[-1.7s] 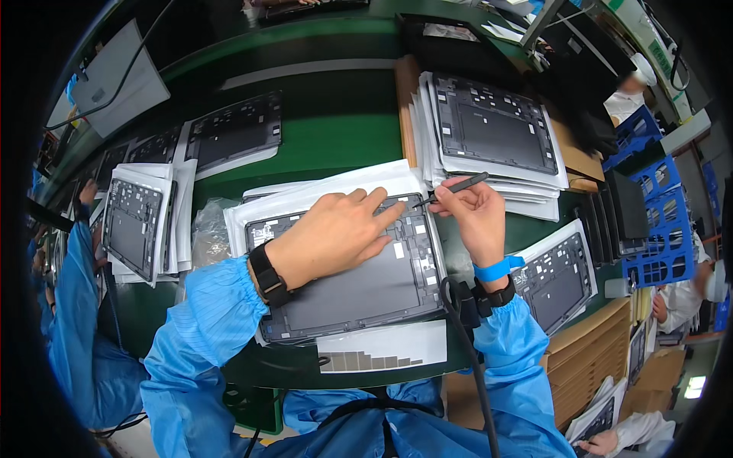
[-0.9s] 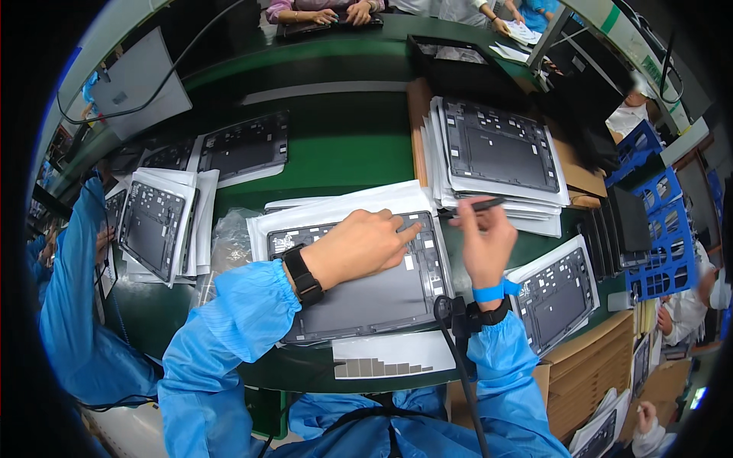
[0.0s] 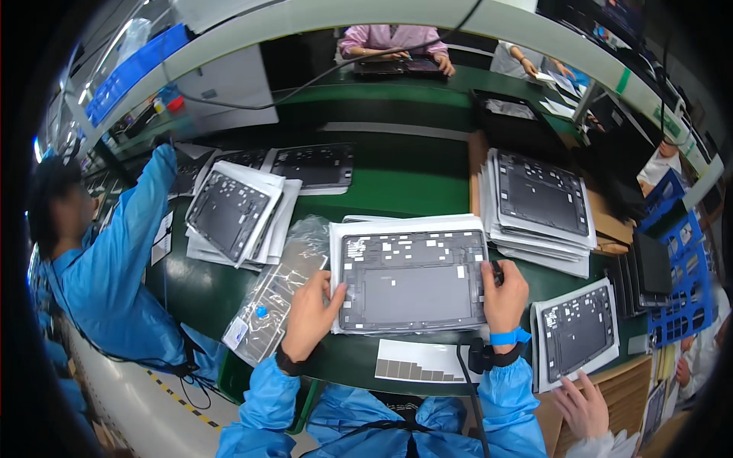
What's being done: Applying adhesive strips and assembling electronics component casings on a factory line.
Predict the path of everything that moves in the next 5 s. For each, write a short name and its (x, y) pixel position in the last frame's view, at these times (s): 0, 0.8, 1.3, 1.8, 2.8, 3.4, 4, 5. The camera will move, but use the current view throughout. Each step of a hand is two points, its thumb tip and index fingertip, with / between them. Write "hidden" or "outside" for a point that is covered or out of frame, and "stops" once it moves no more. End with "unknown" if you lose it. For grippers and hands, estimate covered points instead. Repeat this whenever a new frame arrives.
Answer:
black tweezers: (497, 273) (506, 321) (516, 330) (523, 362) (449, 365) (520, 322) (499, 241) (495, 245)
gray tablet casing on white liner: (411, 281) (416, 329) (393, 177) (392, 165) (375, 170) stops
left hand: (343, 289)/(333, 282) (330, 352)/(344, 352) (332, 168)/(338, 173) (345, 156)/(336, 155) (400, 398)/(417, 374) (392, 395)/(413, 369) (418, 289)/(435, 272) (438, 269)/(456, 251)
right hand: (488, 262)/(493, 271) (482, 322)/(476, 312) (544, 296)/(514, 297) (505, 362)/(509, 354) (438, 367)/(444, 361) (506, 319)/(511, 311) (491, 240)/(493, 236) (485, 246)/(489, 242)

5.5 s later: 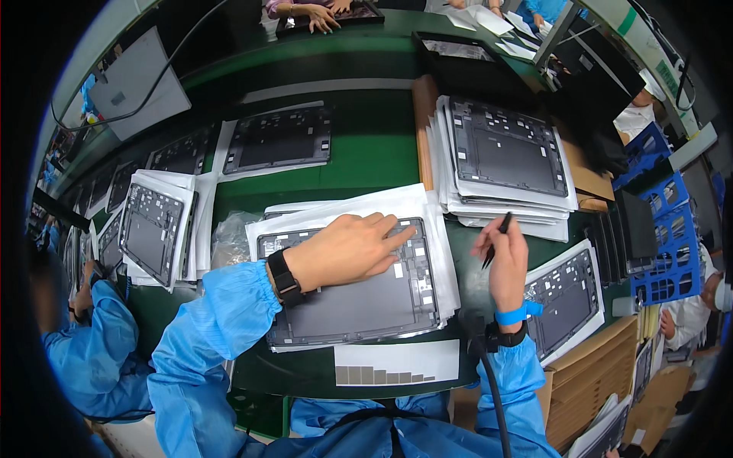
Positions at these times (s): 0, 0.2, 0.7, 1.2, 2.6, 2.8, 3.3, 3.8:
black tweezers: (498, 237) (481, 246) (449, 251) (465, 297) (479, 356) (424, 362) (412, 360) (415, 364)
gray tablet casing on white liner: (349, 284) (349, 284) (346, 279) (359, 316) (347, 144) stops
left hand: (389, 257)/(406, 232) (392, 256)/(413, 228) (265, 306)/(254, 297) (280, 351)/(286, 344) (285, 325)/(283, 291) (363, 394)/(374, 366) (367, 396)/(380, 373) unknown
right hand: (495, 226)/(485, 227) (472, 238)/(467, 242) (433, 252)/(441, 250) (439, 296)/(442, 280) (468, 357)/(472, 347) (413, 364)/(418, 354) (396, 363)/(401, 356) (403, 363)/(406, 357)

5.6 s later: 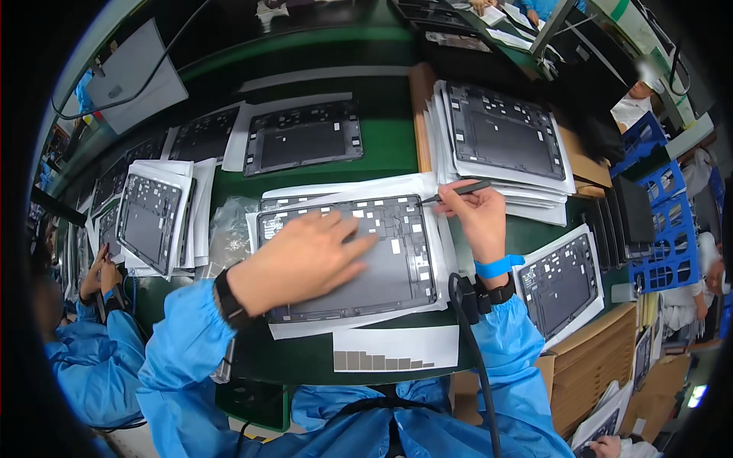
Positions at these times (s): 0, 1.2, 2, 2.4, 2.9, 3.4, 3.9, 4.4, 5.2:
black tweezers: (458, 191) (456, 196) (448, 242) (464, 251) (488, 265) (524, 298) (486, 322) (442, 345) (405, 347)
gray tablet casing on white liner: (347, 259) (347, 259) (339, 267) (348, 280) (294, 201) (357, 125) (320, 142) stops
left hand: (360, 276)/(373, 245) (387, 234)/(407, 209) (272, 315)/(261, 303) (286, 333)/(289, 323) (212, 191)/(228, 192) (295, 117)/(298, 126) (284, 130)/(281, 138) (339, 385)/(351, 367) (361, 387)/(374, 364)
right hand: (449, 192)/(450, 189) (443, 192)/(443, 196) (440, 242)/(447, 242) (435, 256)/(441, 241) (472, 259)/(453, 248) (514, 286)/(496, 284) (524, 289)/(492, 285) (430, 346)/(432, 339) (390, 346)/(395, 342)

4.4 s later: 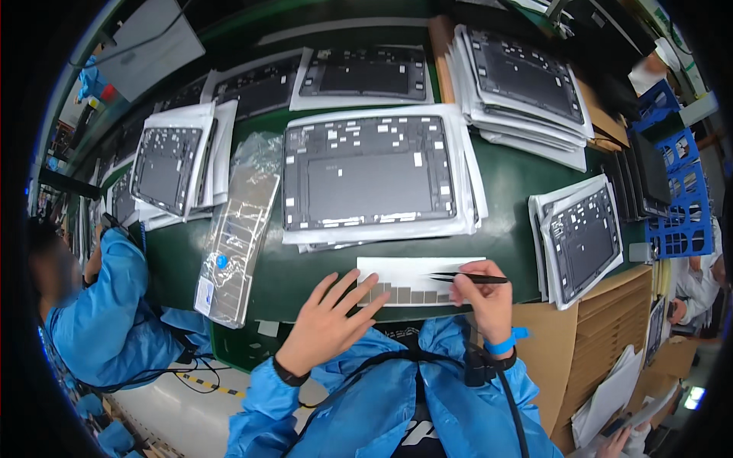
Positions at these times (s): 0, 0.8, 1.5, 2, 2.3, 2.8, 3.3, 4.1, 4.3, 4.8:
black tweezers: (472, 278) (434, 281) (461, 273) (495, 132) (480, 132) (478, 132) (476, 129) (484, 177) (477, 177) (486, 165)
left hand: (365, 320)/(379, 298) (386, 326)/(401, 299) (381, 324)/(398, 298) (398, 195)/(421, 167) (407, 175)/(418, 150) (415, 157)/(424, 132) (419, 154)/(431, 133) (409, 158)/(421, 134) (304, 188)/(299, 159) (301, 220)/(287, 198)
right hand: (460, 278)/(462, 272) (419, 278)/(423, 276) (455, 266)/(456, 264) (485, 122)/(482, 128) (468, 124)/(468, 129) (465, 124)/(465, 129) (462, 123)/(464, 128) (472, 174)/(480, 172) (466, 173)/(474, 168) (474, 160)/(480, 159)

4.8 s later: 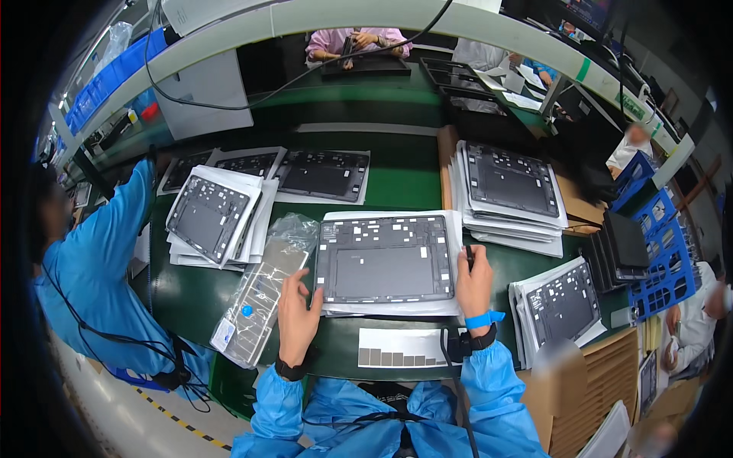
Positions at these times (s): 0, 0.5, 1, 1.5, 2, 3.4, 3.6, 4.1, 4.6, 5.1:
black tweezers: (470, 258) (481, 294) (501, 268) (513, 329) (505, 342) (419, 350) (440, 341) (488, 237) (473, 236) (473, 236)
gray tablet casing on white liner: (385, 259) (391, 307) (367, 196) (391, 175) (378, 169) stops
left hand: (318, 291)/(309, 272) (312, 326)/(322, 321) (295, 192)/(306, 188) (341, 165)/(339, 173) (358, 272)/(367, 253) (381, 387)/(390, 362) (375, 386)/(385, 361) (397, 327)/(411, 302) (418, 265)/(429, 244) (424, 262)/(437, 242)
right hand: (459, 254)/(465, 253) (458, 295)/(454, 287) (485, 258)/(473, 254) (498, 317)/(491, 315) (507, 328)/(491, 339) (407, 348)/(411, 345) (432, 338)/(434, 335) (480, 233)/(480, 234) (464, 234)/(465, 235) (462, 234)/(464, 236)

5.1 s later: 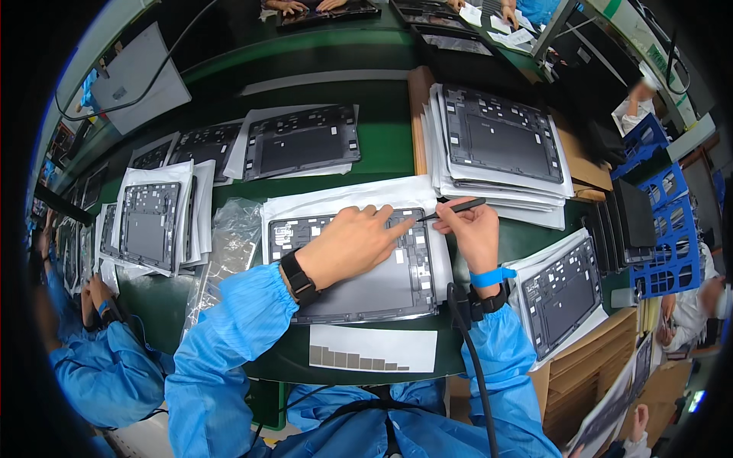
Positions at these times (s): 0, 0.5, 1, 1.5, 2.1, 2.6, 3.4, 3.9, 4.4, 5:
black tweezers: (455, 208) (488, 226) (452, 260) (461, 286) (486, 297) (499, 306) (491, 301) (486, 302) (490, 302) (494, 303)
gray tablet casing on white liner: (352, 267) (352, 267) (351, 270) (360, 298) (295, 145) (350, 127) (352, 137) (350, 137) (332, 132) (337, 130)
left hand: (392, 246)/(407, 219) (398, 253)/(404, 230) (283, 321)/(277, 306) (282, 337)/(288, 323) (231, 154)/(241, 145) (298, 124)/(306, 127) (299, 134)/(287, 126) (302, 141)/(287, 131) (286, 127)/(290, 132) (289, 125)/(281, 133)
right hand: (440, 206)/(443, 207) (479, 224)/(479, 225) (441, 255)/(448, 251) (432, 289)/(433, 273) (472, 285)/(455, 281) (485, 295)/(472, 294) (478, 292)/(467, 292) (474, 292)/(462, 292) unknown

